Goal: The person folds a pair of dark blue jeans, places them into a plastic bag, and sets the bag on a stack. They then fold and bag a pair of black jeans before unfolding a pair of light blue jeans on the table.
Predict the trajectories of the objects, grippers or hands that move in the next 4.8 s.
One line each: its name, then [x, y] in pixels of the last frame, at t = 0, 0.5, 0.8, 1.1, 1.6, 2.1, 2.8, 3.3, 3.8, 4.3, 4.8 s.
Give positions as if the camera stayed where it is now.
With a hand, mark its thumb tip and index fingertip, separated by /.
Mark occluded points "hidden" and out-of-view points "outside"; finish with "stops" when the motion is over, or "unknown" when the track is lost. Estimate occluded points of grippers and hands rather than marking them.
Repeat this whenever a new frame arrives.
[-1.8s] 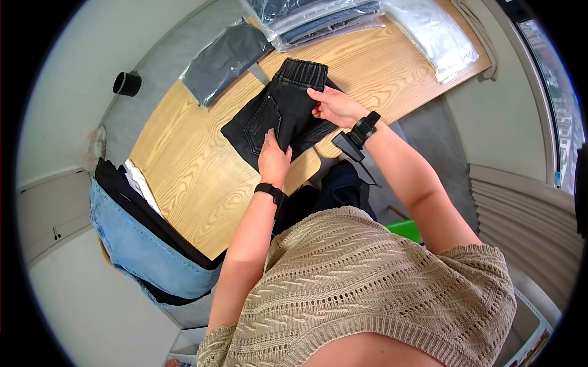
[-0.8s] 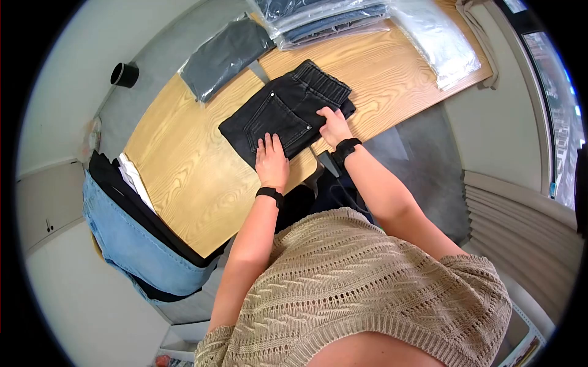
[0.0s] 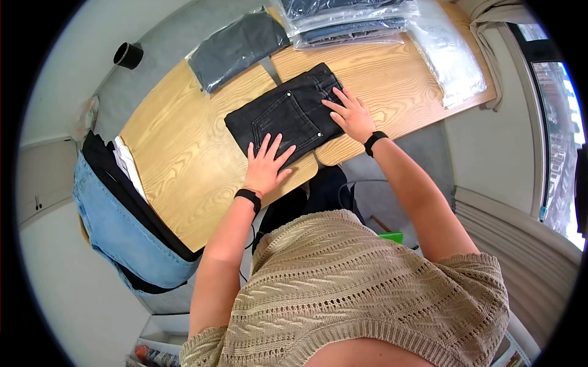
black jeans: [286, 117] [288, 114] [289, 118] [284, 122] [283, 122] [284, 120] [291, 108] [291, 108] [299, 115] [303, 117] [339, 111]
clear plastic bag: [447, 55] [447, 55] [447, 55] [447, 55] [442, 46] [459, 44] [363, 117] [235, 135] [210, 148] [201, 149] [199, 149]
left hand: [286, 167]/[293, 144] [290, 166]/[294, 145] [333, 140]/[331, 112] [353, 128]/[356, 106] [355, 131]/[356, 105] [358, 133]/[357, 104] [336, 140]/[337, 104] [170, 154]/[181, 154] [153, 182]/[158, 180] [188, 197]/[186, 191] [300, 141]/[297, 145]
right hand: [331, 113]/[324, 100] [325, 118]/[320, 101] [387, 88]/[384, 78] [442, 77]/[443, 72] [436, 68]/[437, 68] [478, 54]/[473, 52] [314, 188]/[319, 184] [277, 161]/[273, 148] [328, 111]/[327, 100] [331, 96]/[340, 98] [386, 99]/[381, 96]

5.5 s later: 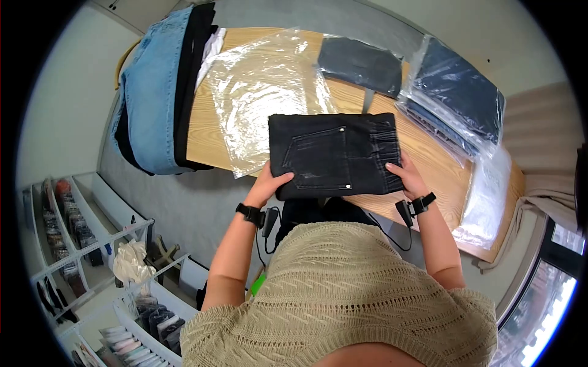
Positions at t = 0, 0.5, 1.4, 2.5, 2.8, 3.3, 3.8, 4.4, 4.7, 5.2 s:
black jeans: [334, 155] [295, 154] [300, 151] [308, 142] [309, 140] [315, 142] [322, 146] [358, 161] [324, 168] [304, 174]
left hand: [292, 173]/[284, 156] [252, 170]/[247, 163] [281, 172]/[263, 153] [324, 169]/[303, 138] [330, 166]/[310, 135] [324, 186]/[327, 152] [269, 167]/[267, 158] [247, 168]/[248, 165] [245, 162]/[253, 147] [235, 153]/[245, 127]
right hand: [387, 163]/[386, 145] [331, 146]/[331, 135] [305, 163]/[296, 151] [337, 157]/[336, 133] [340, 154]/[334, 145] [325, 155]/[325, 148] [325, 162]/[325, 151] [353, 184]/[362, 164] [322, 196]/[329, 167] [304, 184]/[305, 172]

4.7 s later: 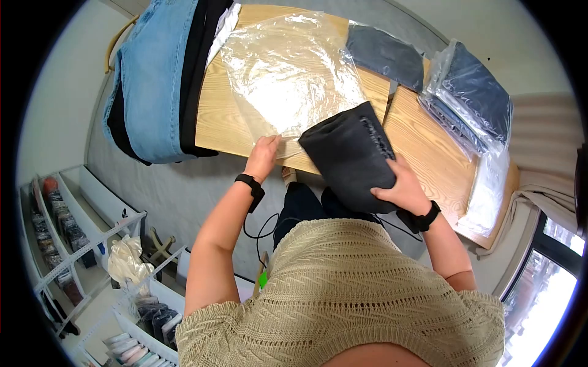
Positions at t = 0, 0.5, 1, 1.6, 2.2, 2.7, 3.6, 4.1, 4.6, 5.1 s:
black jeans: [352, 157] [331, 164] [332, 144] [294, 98] [291, 122] [289, 119] [305, 95] [307, 146] [292, 37] [291, 83]
clear plastic bag: [292, 79] [296, 76] [288, 76] [282, 88] [279, 102] [280, 103] [278, 69] [277, 72] [289, 54] [304, 130]
left hand: [272, 149]/[282, 133] [268, 139]/[286, 110] [302, 140]/[318, 111] [293, 170]/[310, 149] [278, 188]/[273, 177] [264, 182]/[269, 192] [123, 116]/[129, 147] [120, 48]/[126, 44] [159, 109]/[163, 131] [248, 201]/[252, 210]
right hand: [375, 188]/[379, 159] [357, 176]/[351, 162] [344, 154]/[352, 138] [300, 123]/[318, 110] [319, 154]/[319, 136] [331, 157]/[333, 159] [428, 27]/[420, 33] outside [426, 65]/[413, 78] [381, 178]/[376, 187]

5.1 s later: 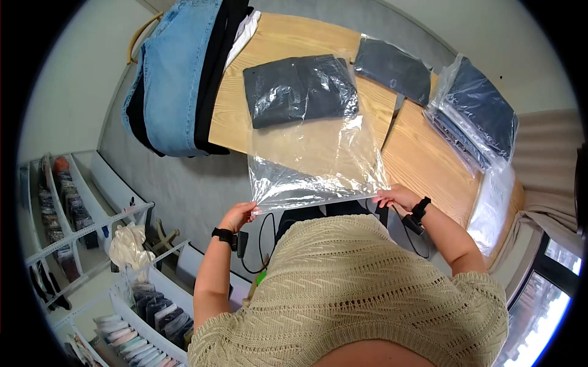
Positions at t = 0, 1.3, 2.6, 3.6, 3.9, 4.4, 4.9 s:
black jeans: [300, 90] [299, 91] [300, 97] [296, 90] [300, 100] [302, 100] [310, 124]
clear plastic bag: [311, 136] [306, 119] [305, 117] [305, 105] [300, 102] [302, 99] [311, 122]
left hand: [252, 197]/[255, 206] [257, 156]/[273, 139] [252, 139]/[259, 145] [250, 129]/[256, 117] [239, 102]/[251, 113] [246, 130]/[252, 138] [253, 143]/[258, 153]
right hand: [380, 186]/[375, 194] [372, 133]/[357, 119] [362, 117]/[358, 119] [361, 88]/[359, 100] [363, 91]/[360, 103] [369, 106]/[365, 112] [380, 134]/[375, 142]

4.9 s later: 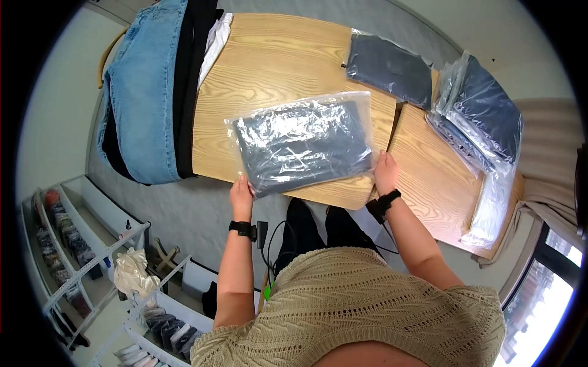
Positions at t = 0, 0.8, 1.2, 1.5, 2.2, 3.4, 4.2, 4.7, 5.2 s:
black jeans: [303, 145] [301, 142] [302, 141] [302, 141] [300, 140] [301, 142] [289, 103] [289, 105] [310, 147]
clear plastic bag: [303, 143] [303, 140] [304, 139] [304, 139] [302, 138] [301, 139] [289, 101] [289, 106] [311, 148]
left hand: [242, 172]/[249, 183] [293, 162]/[292, 134] unknown
right hand: [381, 149]/[376, 158] [315, 147]/[312, 126] [315, 145]/[312, 126] [312, 147]/[311, 126] [302, 149]/[298, 128] [354, 171]/[348, 143] [353, 118]/[359, 75] [350, 113]/[355, 94] [361, 148]/[366, 141]

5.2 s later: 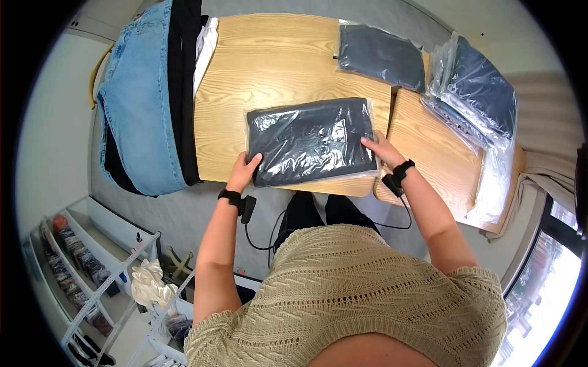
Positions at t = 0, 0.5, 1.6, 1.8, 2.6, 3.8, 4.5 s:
left hand: [259, 153]/[253, 152] [266, 179]/[259, 169] [297, 152]/[308, 130] [296, 152]/[307, 131] [291, 144]/[303, 125] [306, 140]/[300, 115] [261, 146]/[252, 125]
right hand: [361, 137]/[365, 129] [359, 163]/[364, 151] [321, 149]/[316, 128] [320, 149]/[316, 129] [333, 147]/[333, 125] [319, 145]/[318, 123] [362, 142]/[381, 132]

